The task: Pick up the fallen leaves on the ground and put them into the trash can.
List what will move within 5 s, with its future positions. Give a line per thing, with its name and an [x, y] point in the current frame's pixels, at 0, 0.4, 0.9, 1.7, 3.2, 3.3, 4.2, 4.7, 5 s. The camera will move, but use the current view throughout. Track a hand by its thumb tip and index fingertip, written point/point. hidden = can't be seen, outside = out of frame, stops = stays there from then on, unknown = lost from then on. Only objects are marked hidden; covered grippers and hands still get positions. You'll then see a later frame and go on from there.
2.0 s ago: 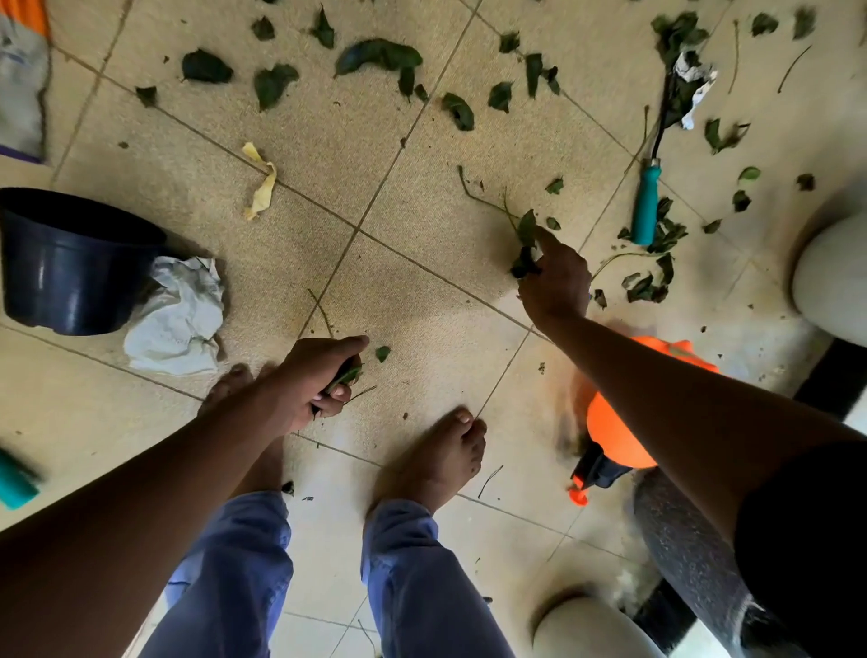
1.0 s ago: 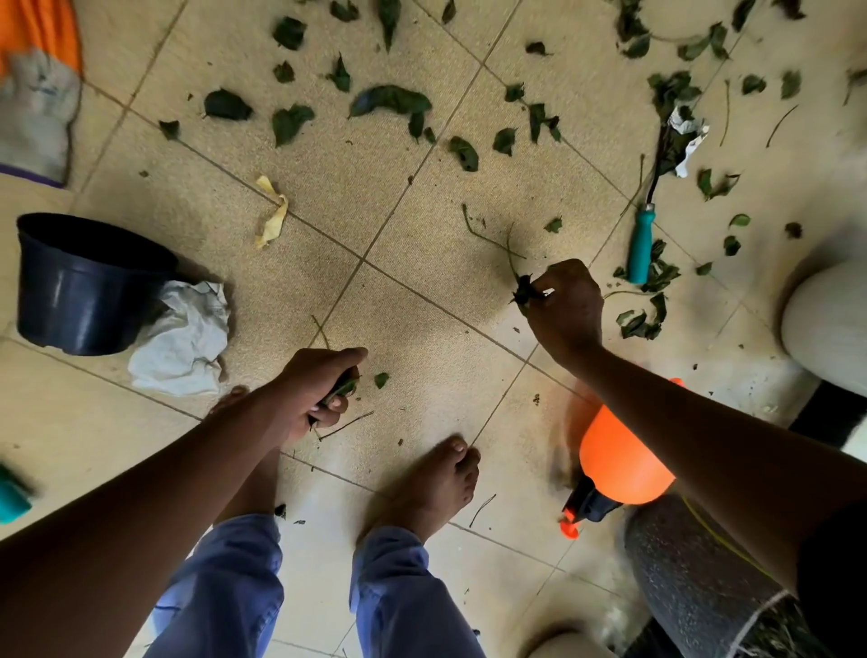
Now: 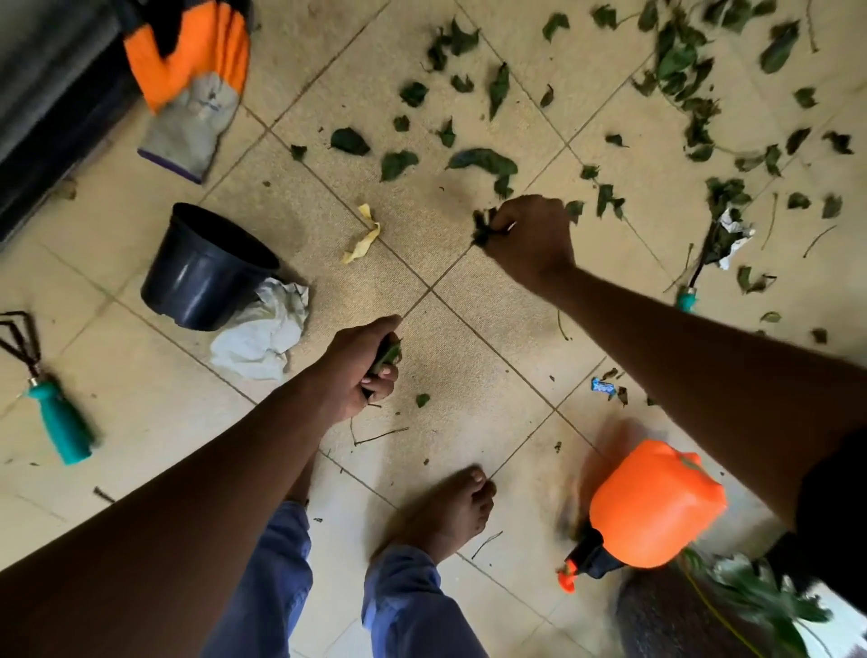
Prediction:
bunch of green leaves: [385, 357] [348, 360] [83, 358] [343, 275] [342, 224] [340, 227] [303, 228] [303, 245] [290, 239]
leafy green sprig: [482, 231] [355, 374] hidden hidden hidden hidden hidden hidden hidden
long curved green leaf: [482, 160] [482, 160] [482, 160] [482, 160] [388, 170] [389, 169] [354, 156] [294, 183] [301, 207]
left hand: [401, 322]/[389, 345] [360, 284]/[358, 329] [139, 180]/outside [344, 178]/[354, 226] [332, 162]/[351, 189] [329, 165]/[350, 188] [292, 172]/[310, 187] [285, 182]/[329, 186] [250, 157]/[315, 187]
right hand: [485, 233]/[489, 234] [391, 407]/[372, 414] [169, 495]/[127, 461] [495, 163]/[460, 134] [395, 178]/[387, 145] [396, 177]/[393, 151] [361, 165]/[369, 158] [276, 195]/[294, 191] [307, 207]/[289, 195]

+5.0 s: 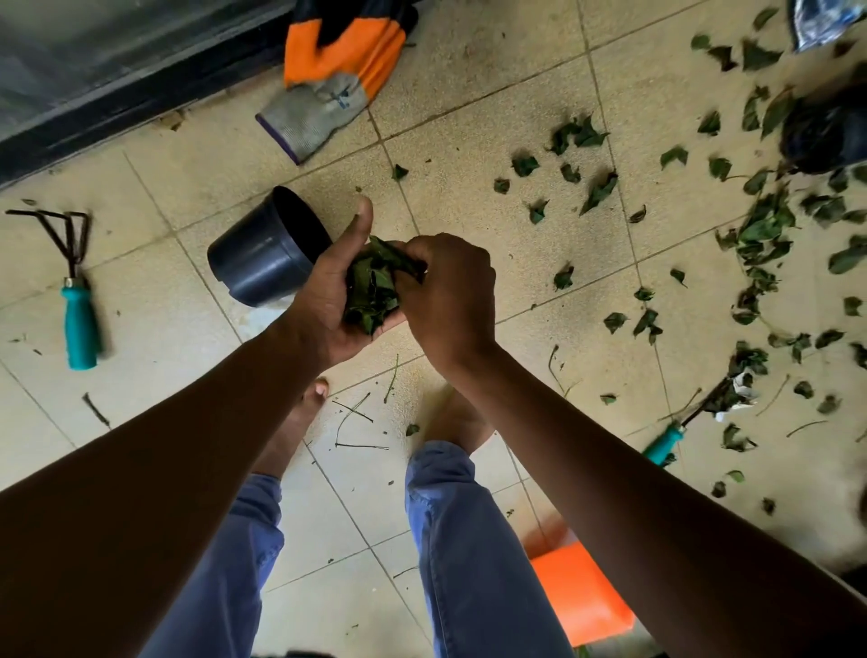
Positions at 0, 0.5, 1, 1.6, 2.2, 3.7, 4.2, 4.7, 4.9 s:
bunch of green leaves: [374, 286] [368, 287] [373, 292] [354, 304] [371, 308] [407, 308] [413, 314] stops
left hand: [371, 204]/[417, 253] [378, 204]/[410, 241] [393, 234]/[421, 249] [372, 258]/[383, 266] [391, 263]/[404, 272] [431, 267]/[439, 278] [437, 271]/[443, 280] stops
right hand: [401, 264]/[389, 245] [395, 262]/[374, 235] [408, 263]/[394, 258] [423, 188]/[416, 164] [485, 192]/[488, 162] [537, 231]/[541, 225] [541, 217]/[545, 217] [534, 235]/[523, 208] [536, 231]/[525, 221]

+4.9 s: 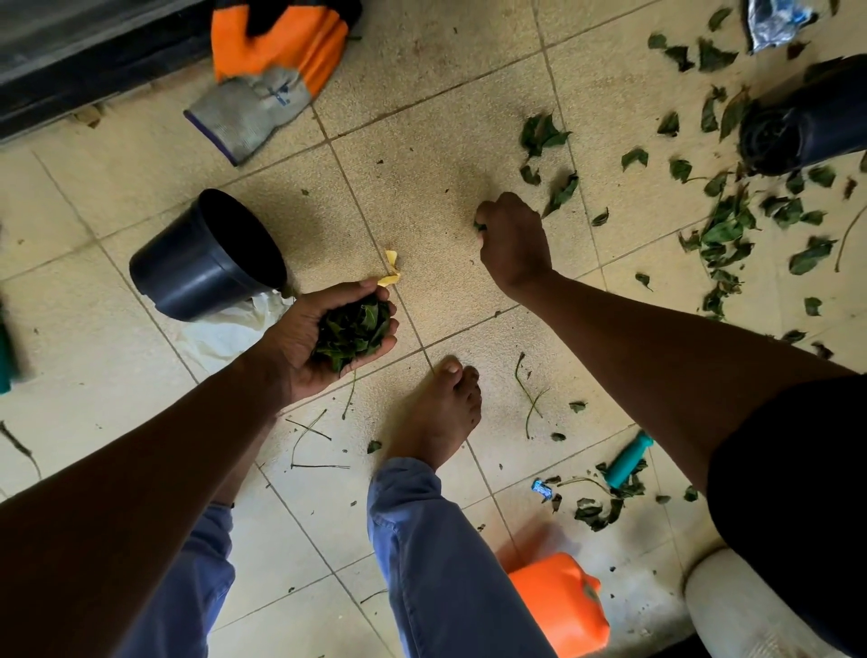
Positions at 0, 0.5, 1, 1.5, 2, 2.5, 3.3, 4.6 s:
bunch of green leaves: [351, 332] [365, 337] [369, 335] [379, 323] [383, 321] [370, 324] [353, 325] [384, 341]
narrow pointed green leaf: [561, 194] [561, 194] [561, 194] [561, 194] [561, 194] [564, 200] [525, 181] [593, 248]
left hand: [377, 285]/[387, 297] [393, 291]/[403, 303] [396, 291]/[403, 301] [405, 280]/[411, 290] [410, 278]/[417, 287] [396, 282]/[403, 291] [378, 282]/[387, 292] [413, 302]/[420, 310]
right hand: [496, 234]/[485, 225] [529, 279]/[535, 275] [530, 290]/[525, 282] [615, 224]/[610, 207] [588, 213]/[588, 215] [575, 208]/[569, 186] [543, 193]/[533, 154] [601, 255]/[609, 228]

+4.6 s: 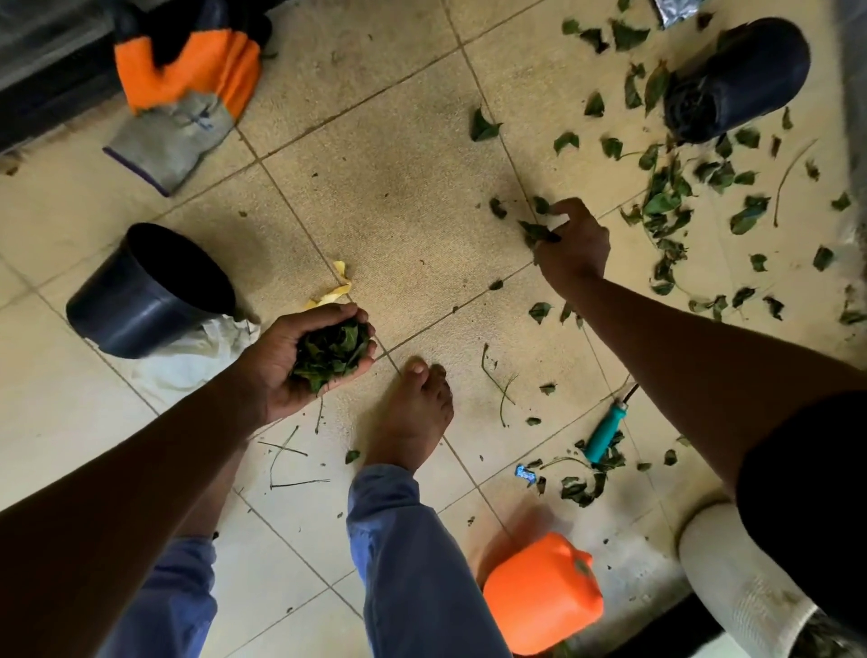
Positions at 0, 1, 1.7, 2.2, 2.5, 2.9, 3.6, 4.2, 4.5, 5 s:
bunch of green leaves: [331, 353] [318, 355] [314, 364] [321, 371] [323, 367] [347, 361] [386, 356] [397, 347] [392, 348] [394, 337]
narrow pointed green leaf: [536, 233] [525, 252] [486, 217] [493, 273] [478, 293] [517, 324] [567, 313] [567, 285] [558, 287] [575, 302]
left hand: [355, 310]/[363, 317] [342, 313]/[348, 320] [338, 322]/[344, 329] [347, 328]/[353, 337] [350, 325]/[356, 334] [375, 323]/[381, 333] [414, 320]/[421, 330] [427, 313]/[430, 321] [421, 311]/[425, 322] [421, 302]/[427, 312]
right hand: [544, 240]/[549, 213] [524, 257]/[531, 251] [503, 230]/[495, 206] [495, 276]/[510, 263] [495, 296]/[492, 283] [526, 329]/[544, 303] [574, 317]/[584, 307] [573, 290]/[589, 269] [576, 294]/[569, 278] [595, 265]/[591, 249]

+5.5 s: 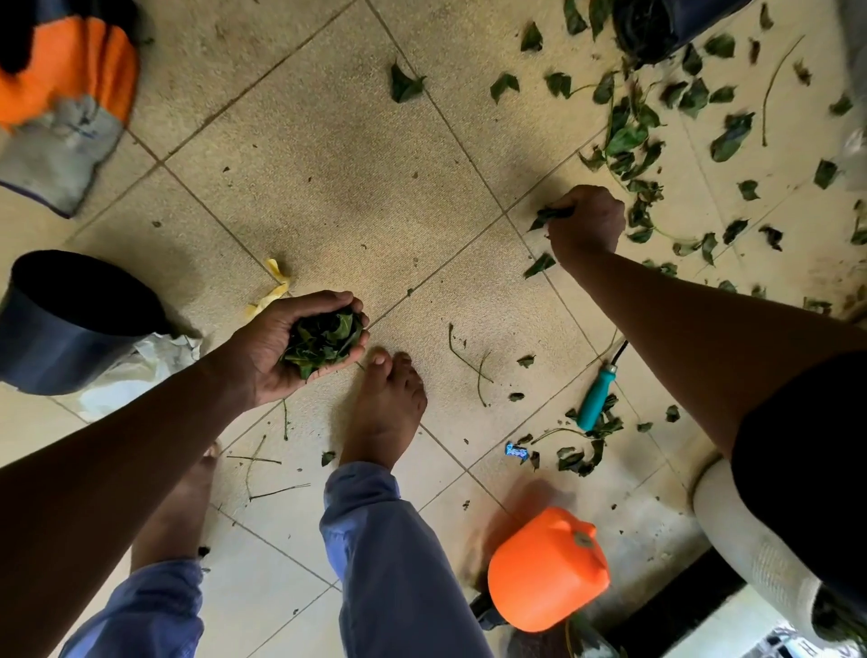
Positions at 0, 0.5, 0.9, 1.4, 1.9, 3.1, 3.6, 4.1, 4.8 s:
bunch of green leaves: [322, 341] [319, 349] [314, 340] [141, 298] outside outside outside outside outside
narrow pointed green leaf: [539, 265] [532, 269] [467, 251] hidden hidden hidden hidden hidden hidden
left hand: [349, 297]/[358, 308] [344, 313]/[353, 324] [313, 295]/[324, 307] unknown
right hand: [563, 221]/[551, 207] [546, 275]/[543, 253] [465, 260]/[464, 240] unknown

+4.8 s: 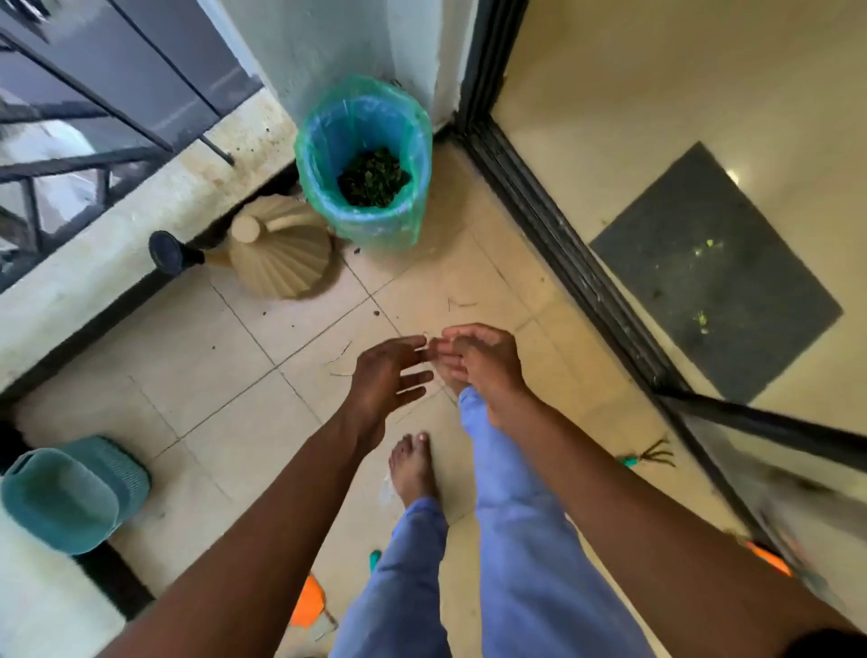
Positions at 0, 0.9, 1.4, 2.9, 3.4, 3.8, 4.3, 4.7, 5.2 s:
left hand: [407, 351]/[424, 346] [721, 657]/outside outside outside outside outside outside outside outside
right hand: [454, 350]/[441, 343] outside outside outside outside outside outside outside outside

